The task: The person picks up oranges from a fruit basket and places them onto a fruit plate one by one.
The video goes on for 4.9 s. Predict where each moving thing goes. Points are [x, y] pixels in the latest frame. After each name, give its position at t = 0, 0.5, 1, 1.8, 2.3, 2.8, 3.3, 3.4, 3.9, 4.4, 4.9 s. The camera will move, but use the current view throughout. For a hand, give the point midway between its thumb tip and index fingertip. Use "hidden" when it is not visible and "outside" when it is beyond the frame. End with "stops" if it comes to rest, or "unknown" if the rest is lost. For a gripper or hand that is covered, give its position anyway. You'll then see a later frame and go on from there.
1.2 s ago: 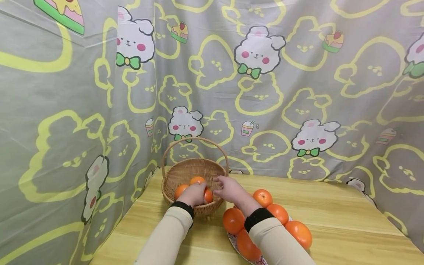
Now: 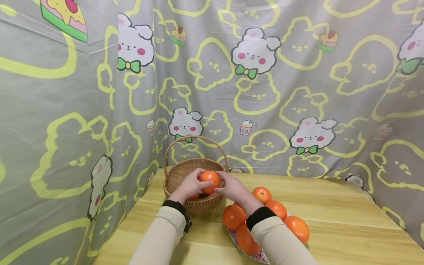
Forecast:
orange: [209, 181] [233, 176] [257, 184] [263, 196] [259, 196] stops
orange: [193, 196] [193, 196] [193, 196] [193, 196] [193, 196] [193, 196] [193, 196] [193, 196] [196, 193] [202, 187] [210, 180]
left hand: [216, 179] [236, 172] [257, 181] [263, 191] [256, 186] [236, 177] [208, 176] [205, 178] [205, 195] [209, 186] [218, 178]
right hand: [219, 181] [237, 175] [259, 183] [269, 192] [263, 187] [245, 178] [223, 179] [219, 180] [215, 182] [214, 186] [219, 179]

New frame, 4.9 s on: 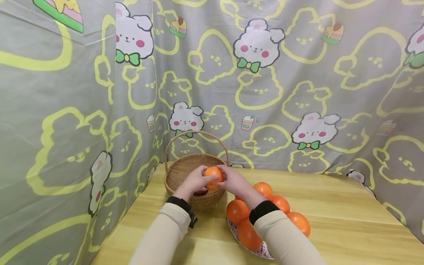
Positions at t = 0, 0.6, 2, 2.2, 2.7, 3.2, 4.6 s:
orange: [213, 177] [236, 182] [252, 204] [249, 207] stops
left hand: [219, 175] [239, 181] [252, 198] [246, 192] [217, 171] [205, 175] [214, 182]
right hand: [221, 176] [243, 181] [259, 197] [257, 192] [235, 174] [217, 175] [217, 185]

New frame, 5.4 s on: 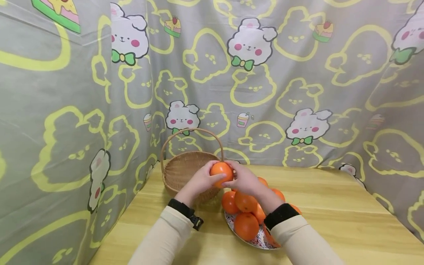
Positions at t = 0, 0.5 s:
orange: [221, 174] [260, 181]
left hand: [229, 170] [264, 177]
right hand: [227, 173] [262, 179]

